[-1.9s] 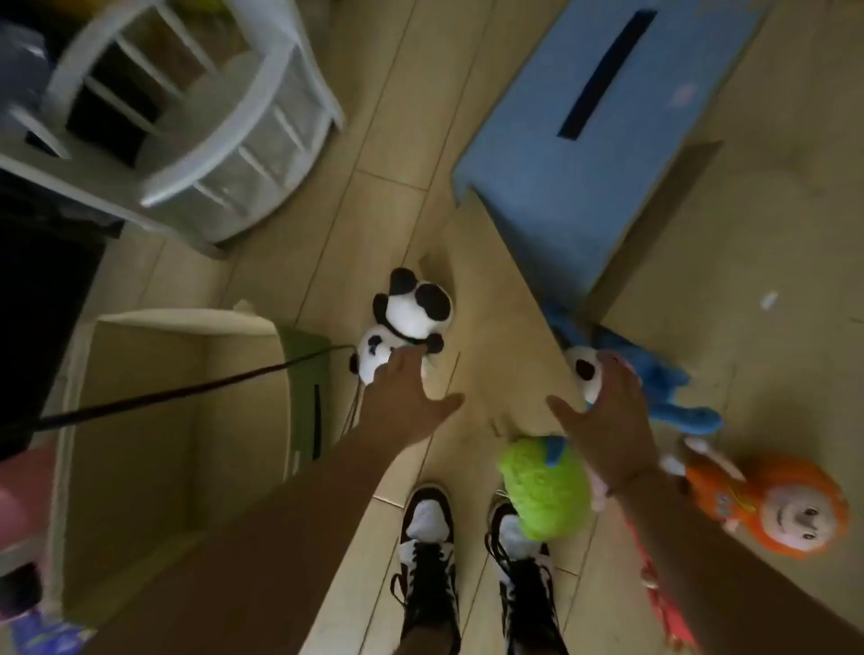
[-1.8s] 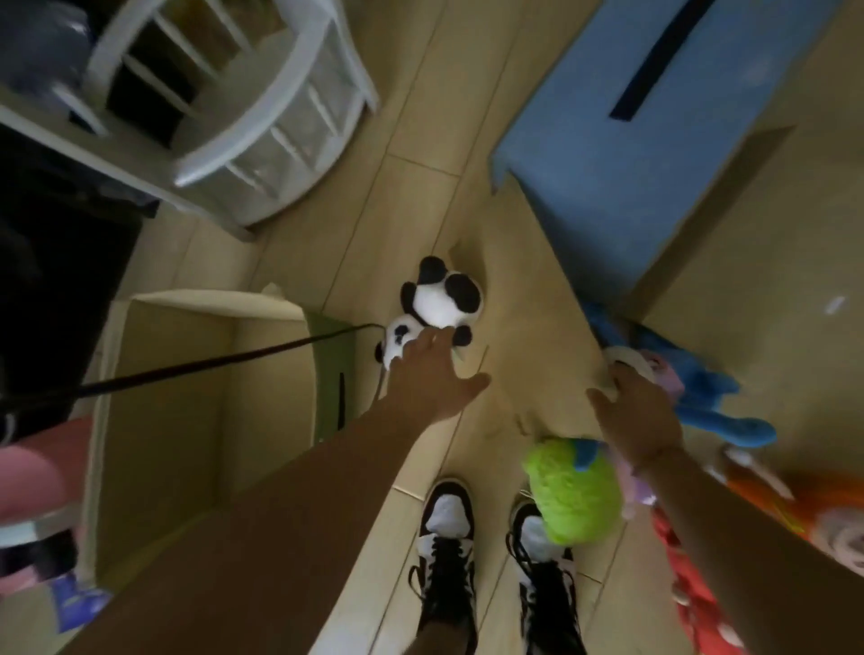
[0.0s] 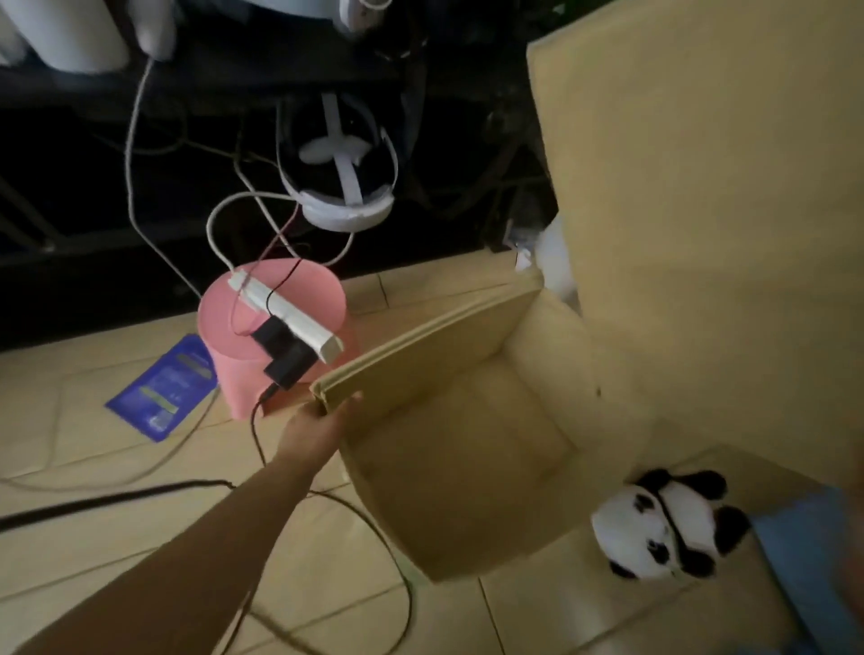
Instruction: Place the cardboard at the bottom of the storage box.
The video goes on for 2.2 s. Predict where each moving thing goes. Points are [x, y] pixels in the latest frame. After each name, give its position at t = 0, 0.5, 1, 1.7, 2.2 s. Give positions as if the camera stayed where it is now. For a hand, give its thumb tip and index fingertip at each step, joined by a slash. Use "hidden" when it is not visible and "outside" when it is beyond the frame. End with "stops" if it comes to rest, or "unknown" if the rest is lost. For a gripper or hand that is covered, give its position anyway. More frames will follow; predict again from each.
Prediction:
tan cardboard sheet: hidden hidden [519, 505] [494, 477] [477, 480]

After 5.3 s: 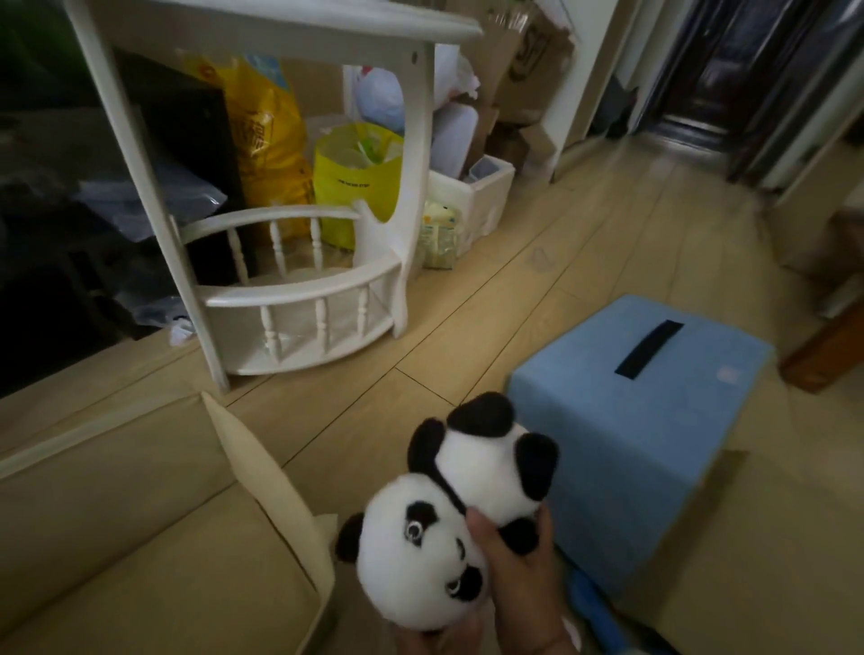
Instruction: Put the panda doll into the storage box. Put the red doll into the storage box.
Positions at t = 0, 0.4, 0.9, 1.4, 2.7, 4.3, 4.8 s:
panda doll: [452, 513] [214, 375] outside outside hidden outside outside
left hand: outside/[452, 635] [17, 398]/[46, 302] outside outside outside unknown
right hand: [463, 530]/[516, 470] [450, 447]/[501, 394] outside outside outside unknown

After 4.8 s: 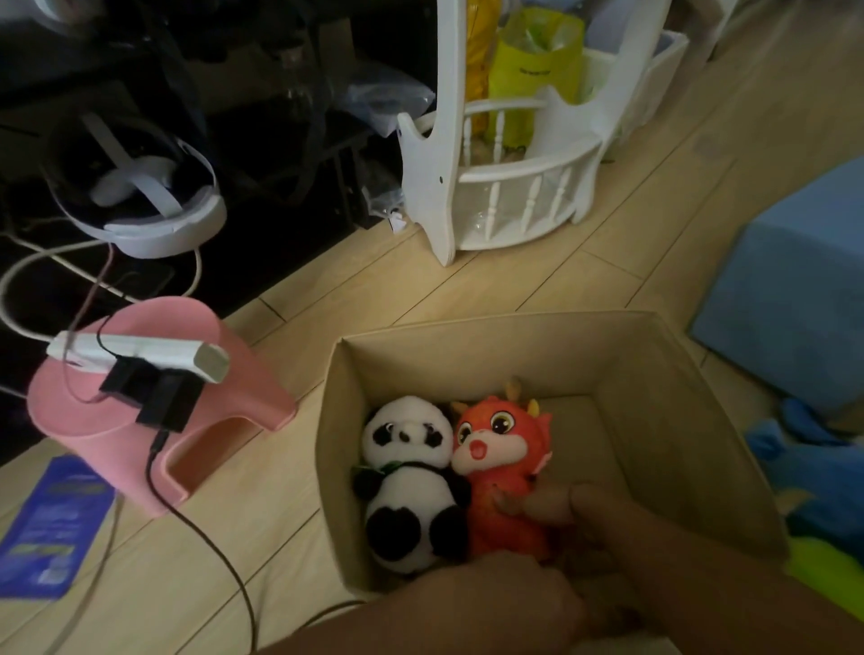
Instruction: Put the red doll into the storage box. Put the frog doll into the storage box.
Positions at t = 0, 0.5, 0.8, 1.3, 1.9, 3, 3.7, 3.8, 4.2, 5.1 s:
green frog doll: hidden hidden hidden hidden hidden hidden outside outside [616, 454] [566, 464]

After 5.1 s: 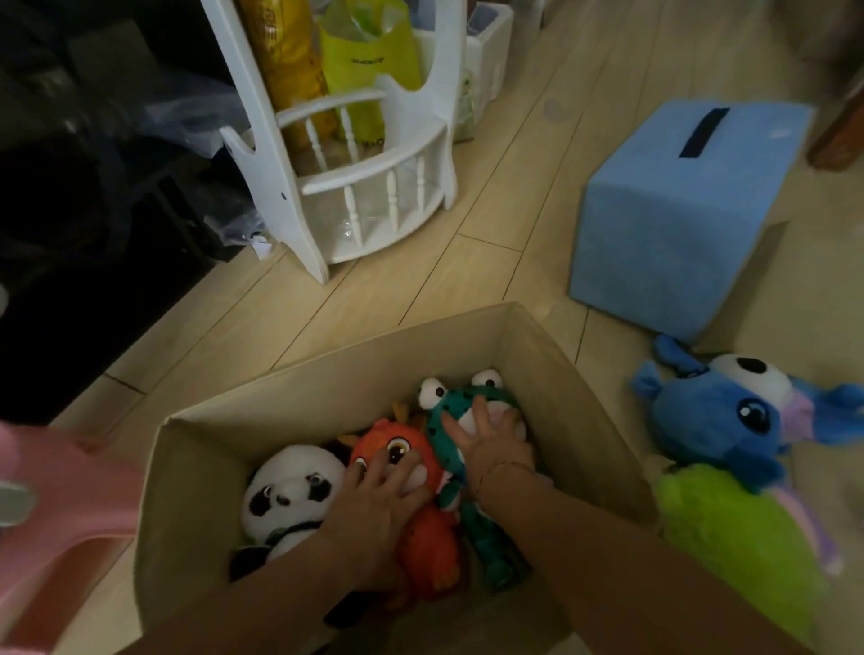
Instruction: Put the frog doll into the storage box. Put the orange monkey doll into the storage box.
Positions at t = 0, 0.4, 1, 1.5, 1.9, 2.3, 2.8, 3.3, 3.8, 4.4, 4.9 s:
red dragon doll: [405, 506] [403, 511] hidden hidden hidden hidden [413, 485] stops
green frog doll: [475, 466] [481, 467] [502, 481] stops
orange monkey doll: outside outside outside outside outside outside [576, 395] [318, 536] [324, 534] [466, 514] [466, 514]
left hand: [410, 572]/[436, 468] [416, 542]/[441, 462] outside outside outside outside [612, 422]/[468, 268] [301, 513]/[272, 425] [324, 522]/[313, 410] outside unknown
right hand: [461, 480]/[444, 409] [457, 485]/[445, 408] outside outside outside outside [588, 515]/[739, 272] [324, 567]/[371, 417] [349, 551]/[314, 457] outside unknown

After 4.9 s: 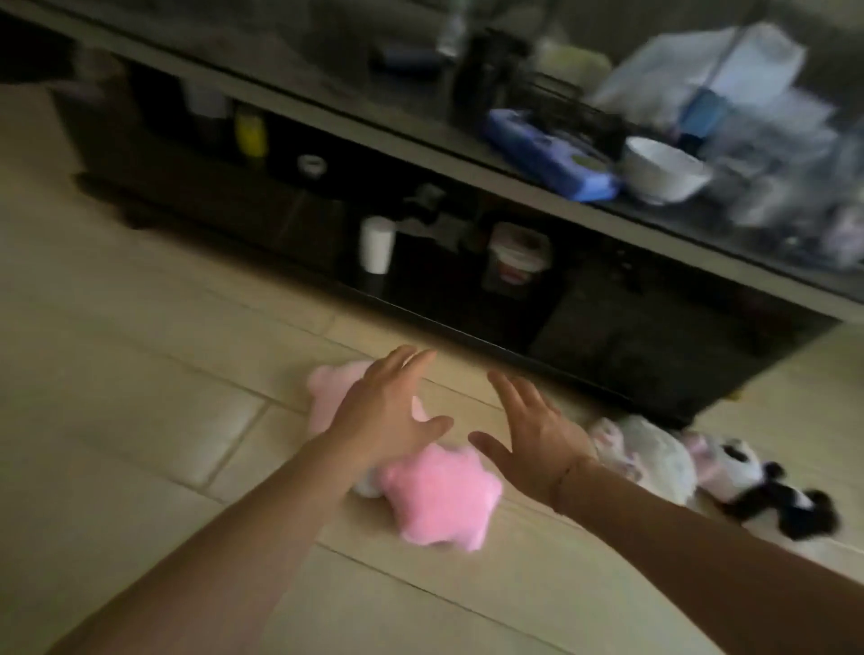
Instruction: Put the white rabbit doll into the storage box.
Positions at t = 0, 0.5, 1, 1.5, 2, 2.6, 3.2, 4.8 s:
white rabbit doll with pink ears: [651, 459] [651, 459] [649, 475] [628, 467] [119, 419] hidden hidden hidden
left hand: [450, 415]/[434, 345] [647, 502]/[624, 435] [640, 450]/[608, 434] [640, 448]/[595, 433] [14, 463]/[92, 390] unknown
right hand: [468, 426]/[491, 360] [705, 525]/[726, 508] [669, 466]/[679, 464] [658, 472]/[668, 420] [164, 427]/[224, 293] unknown

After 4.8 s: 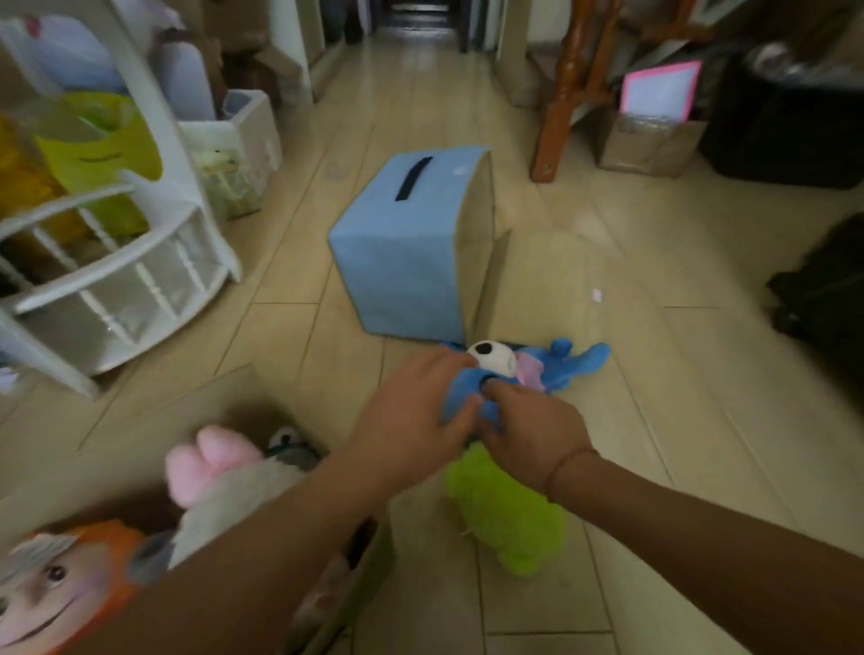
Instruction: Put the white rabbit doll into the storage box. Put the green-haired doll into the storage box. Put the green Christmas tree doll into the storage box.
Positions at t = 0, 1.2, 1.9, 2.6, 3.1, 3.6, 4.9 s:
green-haired doll: [506, 506] [545, 427] outside outside outside outside hidden
left hand: [478, 394]/[472, 363] [545, 406]/[520, 366] outside outside/[18, 537] [124, 654]/[98, 560] [475, 493]/[424, 364] unknown
right hand: [470, 416]/[482, 401] [607, 411]/[566, 420] [30, 562]/[66, 490] outside/[80, 524] outside/[93, 559] [582, 516]/[579, 381] unknown

